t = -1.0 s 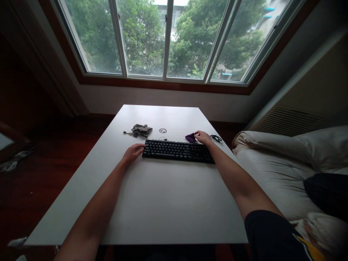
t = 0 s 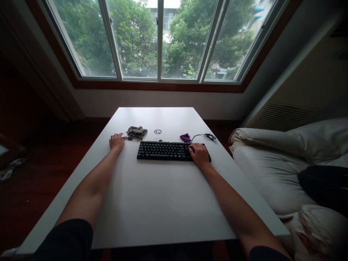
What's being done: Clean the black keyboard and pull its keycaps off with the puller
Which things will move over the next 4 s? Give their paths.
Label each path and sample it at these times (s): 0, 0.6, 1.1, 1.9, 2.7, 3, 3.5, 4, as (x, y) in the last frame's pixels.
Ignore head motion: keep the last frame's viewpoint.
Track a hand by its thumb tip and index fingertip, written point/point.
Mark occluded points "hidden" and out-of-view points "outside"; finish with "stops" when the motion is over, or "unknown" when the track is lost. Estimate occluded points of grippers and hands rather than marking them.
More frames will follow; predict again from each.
long thin cleaning brush: (124, 136) (121, 139) (123, 137) (134, 137) (140, 139) (155, 143) (150, 145) (150, 142)
left hand: (123, 139)/(123, 135) (116, 143)/(114, 144) (118, 141)/(118, 142) (130, 144)/(129, 142) (133, 142)/(134, 142) (145, 146)/(145, 149) (142, 145)/(143, 150) (141, 146)/(140, 140)
right hand: (190, 148)/(189, 147) (189, 149)/(187, 147) (186, 149)/(184, 148) (183, 151)/(181, 150) (182, 150)/(181, 149) (166, 152)/(164, 145) (156, 150)/(153, 147) (155, 141)/(154, 142)

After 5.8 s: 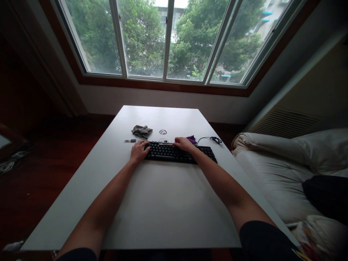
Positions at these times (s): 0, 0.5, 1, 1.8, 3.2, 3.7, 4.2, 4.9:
long thin cleaning brush: (170, 144) (177, 144) (183, 144) (200, 145) (176, 143) (152, 141) (161, 143) (172, 145)
left hand: (149, 147)/(149, 144) (147, 145)/(145, 143) (146, 145)/(145, 143) (146, 146)/(145, 142) (143, 146)/(143, 140) stops
right hand: (173, 144)/(175, 145) (179, 143)/(182, 144) (187, 143)/(190, 144) (203, 146)/(207, 147) (180, 143)/(180, 144) (155, 142)/(155, 142) (164, 145)/(164, 145) (176, 145)/(177, 146)

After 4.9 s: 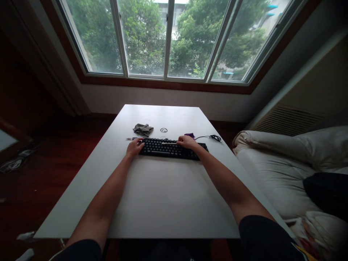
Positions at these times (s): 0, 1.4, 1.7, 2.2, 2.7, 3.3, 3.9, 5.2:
long thin cleaning brush: (173, 142) (199, 146) (203, 148) (203, 151) (206, 150) (219, 152) (210, 150) (204, 151)
left hand: (143, 143)/(144, 139) (174, 158)/(175, 155) (173, 161)/(173, 157) (174, 164)/(173, 159) (175, 164)/(173, 160) (175, 164)/(173, 160) (175, 164)/(173, 160) (149, 145)/(149, 145)
right hand: (177, 143)/(178, 143) (206, 148)/(207, 148) (212, 148)/(211, 149) (211, 148)/(210, 148) (216, 149)/(214, 147) (224, 150)/(222, 147) (222, 150)/(218, 148) (215, 147)/(215, 144)

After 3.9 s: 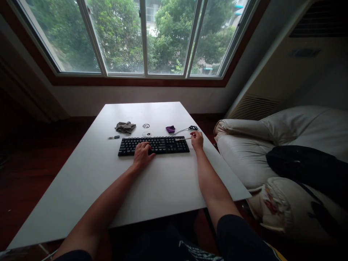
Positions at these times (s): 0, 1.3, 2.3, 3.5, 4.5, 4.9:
long thin cleaning brush: (186, 138) (181, 139) (192, 141) (180, 142) (170, 142) (163, 142)
left hand: (154, 154)/(152, 150) (129, 140)/(129, 140) (123, 145)/(122, 141) (122, 145)/(121, 142) (120, 144)/(121, 141) (120, 141)/(120, 139)
right hand: (196, 136)/(193, 135) (190, 135)/(190, 132) (199, 137)/(197, 135) (186, 138)/(188, 141) (173, 140)/(177, 142) (165, 140)/(170, 142)

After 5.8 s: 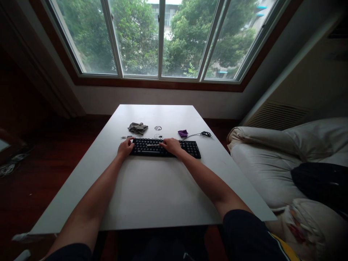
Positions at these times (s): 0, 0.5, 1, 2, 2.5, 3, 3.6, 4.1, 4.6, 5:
long thin cleaning brush: (158, 145) (158, 144) (143, 143) (180, 146) (153, 147) (142, 147) (171, 147) (190, 149) (200, 149) (208, 149)
right hand: (160, 143)/(165, 145) (161, 143)/(166, 145) (142, 142)/(148, 144) (183, 144)/(188, 148) (156, 145)/(162, 147) (143, 146)/(148, 147) (174, 147)/(179, 149) (193, 147)/(199, 150) (203, 148)/(210, 150) (209, 147)/(216, 150)

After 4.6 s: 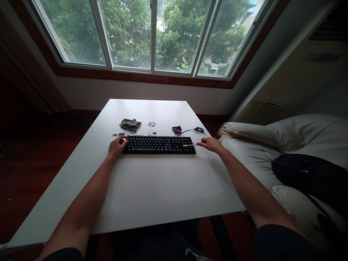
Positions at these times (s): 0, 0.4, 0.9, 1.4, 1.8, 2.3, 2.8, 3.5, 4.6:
long thin cleaning brush: (194, 145) (201, 145) (188, 145) (175, 143) (150, 148) (135, 147) (147, 148) (173, 148) (192, 148)
right hand: (197, 144)/(204, 146) (203, 143)/(209, 146) (191, 142)/(196, 145) (178, 142)/(181, 144) (158, 147)/(155, 147) (141, 147)/(139, 147) (153, 147)/(151, 148) (180, 149)/(177, 149) (197, 147)/(195, 148)

